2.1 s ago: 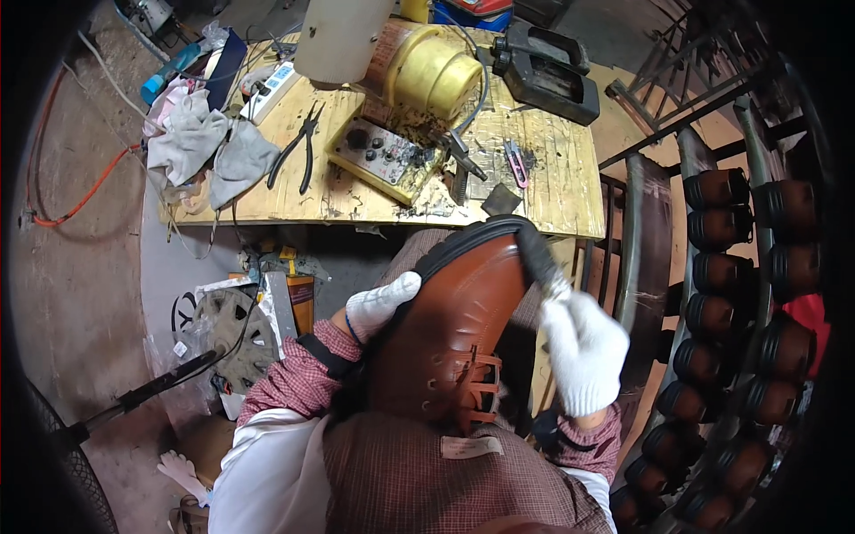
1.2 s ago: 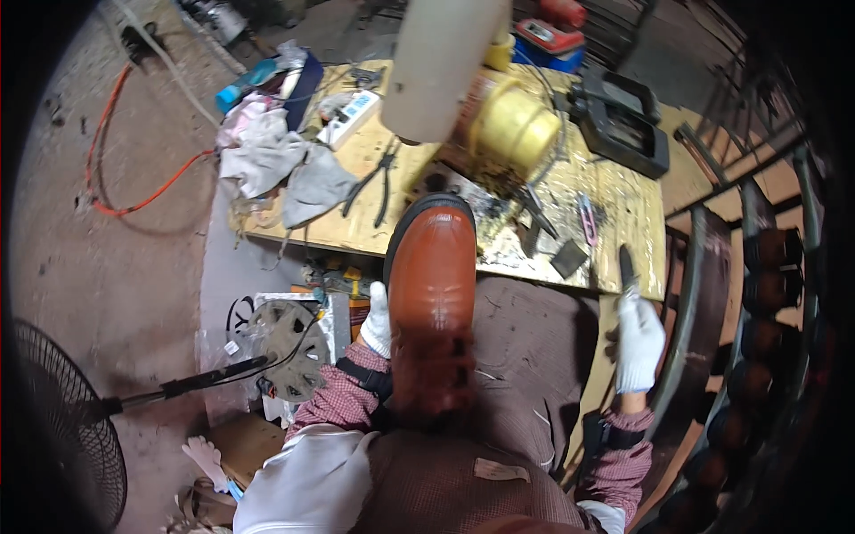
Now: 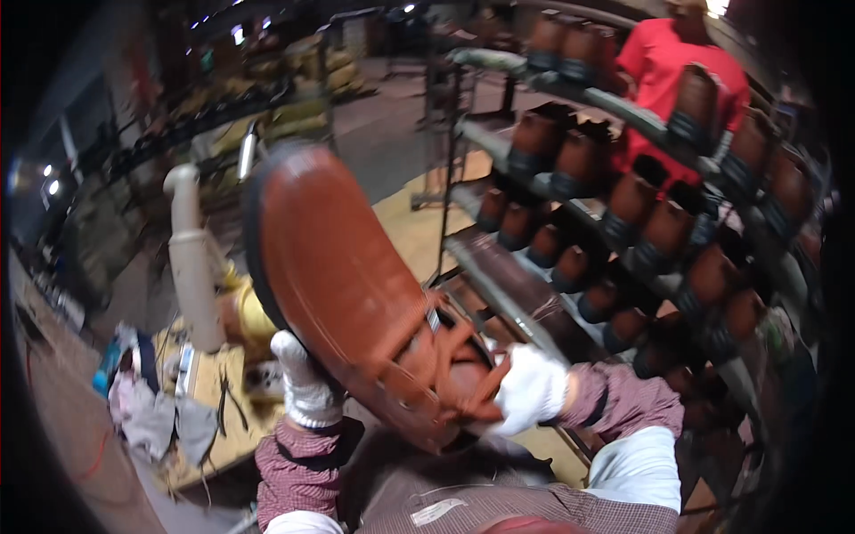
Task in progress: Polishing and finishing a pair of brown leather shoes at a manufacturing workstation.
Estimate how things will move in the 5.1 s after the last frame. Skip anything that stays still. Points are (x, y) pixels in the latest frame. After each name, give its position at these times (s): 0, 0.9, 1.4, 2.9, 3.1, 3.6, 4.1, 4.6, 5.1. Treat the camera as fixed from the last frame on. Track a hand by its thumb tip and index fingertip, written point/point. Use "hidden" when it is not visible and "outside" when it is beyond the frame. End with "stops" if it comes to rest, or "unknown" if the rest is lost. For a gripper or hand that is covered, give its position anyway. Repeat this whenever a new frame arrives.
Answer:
small dark polishing brush: hidden (382, 325) (382, 325) (382, 325) (382, 325) (385, 323) (415, 295) (419, 345) (368, 372)
brown leather lace-up shoe: (363, 300) (667, 79) hidden hidden hidden hidden hidden hidden hidden
brown leather lace-up shoe: (581, 53) (584, 59) (368, 389) (259, 387) (205, 373) (207, 382) (209, 399) (243, 444) (350, 452)
left hand: (286, 358)/(323, 300) (344, 383)/(356, 378) (360, 399)/(378, 372) (220, 399)/(213, 392) (192, 378)/(172, 391) (172, 377)/(170, 392) (169, 418)/(191, 400) (209, 458)/(232, 419) (305, 459)/(330, 439)
right hand: (467, 414)/(439, 393) (572, 38)/(588, 30) (479, 440)/(444, 435) (455, 421)/(444, 402) (458, 417)/(447, 398) (399, 337)/(394, 305) (426, 302)/(425, 292) (438, 353)/(430, 349) (388, 395)/(382, 360)

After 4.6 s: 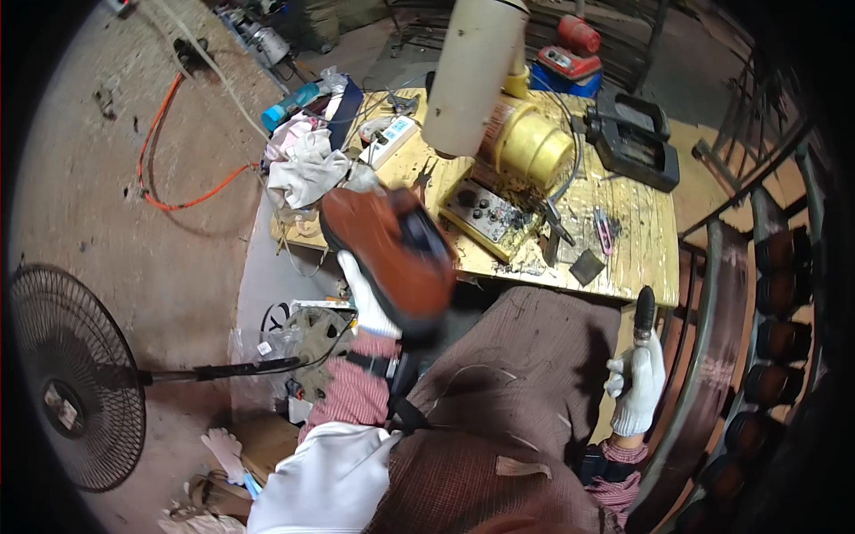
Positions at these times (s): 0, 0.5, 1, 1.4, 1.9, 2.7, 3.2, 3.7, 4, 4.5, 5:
small dark polishing brush: (644, 320) (597, 324) (577, 328) (565, 337) (565, 316) (557, 312) (544, 330) (566, 323) (547, 326) (567, 329) (633, 266)
brown leather lace-up shoe: (390, 254) (486, 340) (487, 352) (485, 348) (489, 349) (496, 351) (490, 354) (491, 352) (490, 355) (485, 350) (454, 309)
left hand: (340, 252)/(400, 225) (441, 319)/(480, 312) (449, 322)/(480, 319) (450, 321)/(478, 323) (452, 327)/(483, 326) (458, 324)/(483, 324) (457, 331)/(476, 327) (445, 327)/(479, 323) (457, 332)/(486, 328) (450, 326)/(483, 327) (442, 291)/(486, 297)
right hand: (648, 343)/(640, 323) (587, 359)/(615, 316) (563, 359)/(598, 319) (557, 364)/(592, 324) (550, 358)/(590, 316) (549, 357)/(576, 315) (549, 354)/(584, 313) (553, 358)/(590, 319) (541, 365)/(576, 321) (553, 357)/(590, 317) (627, 294)/(641, 277)

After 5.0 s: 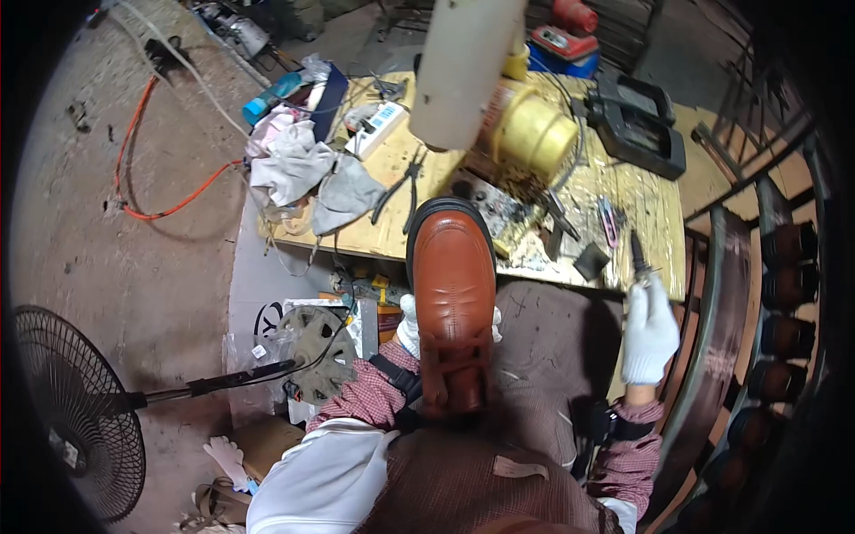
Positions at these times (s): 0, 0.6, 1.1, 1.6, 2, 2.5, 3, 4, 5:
brown leather lace-up shoe: (452, 307) (602, 328) hidden hidden hidden hidden hidden hidden hidden
brown leather lace-up shoe: hidden hidden hidden hidden hidden (455, 255) (423, 215) (408, 136) (398, 234)
left hand: (438, 289)/(484, 292) (531, 301)/(602, 271) (607, 325)/(619, 297) (557, 302)/(556, 306) (619, 317)/(654, 307) (403, 242)/(448, 225) (377, 227)/(420, 206) (386, 122)/(337, 135) (330, 233)/(357, 209)
right hand: (634, 290)/(648, 272) (569, 464)/(577, 427) unknown

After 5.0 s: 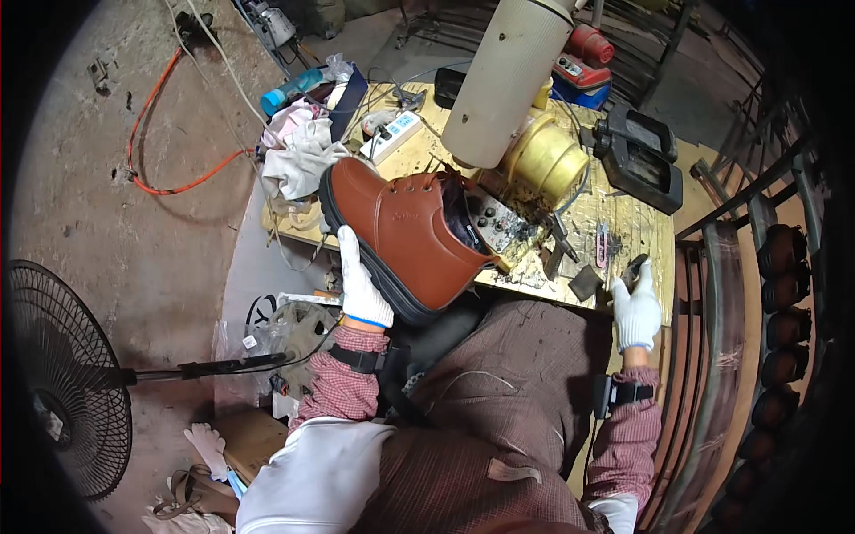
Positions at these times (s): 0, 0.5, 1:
small dark polishing brush: (631, 275) (657, 264) (645, 350)
brown leather lace-up shoe: (405, 240) (463, 329) (465, 332)
left hand: (342, 231)/(369, 211) (410, 316)/(444, 308) (433, 313)/(477, 316)
right hand: (615, 282)/(645, 259) (643, 296)/(667, 266) (626, 383)/(651, 337)

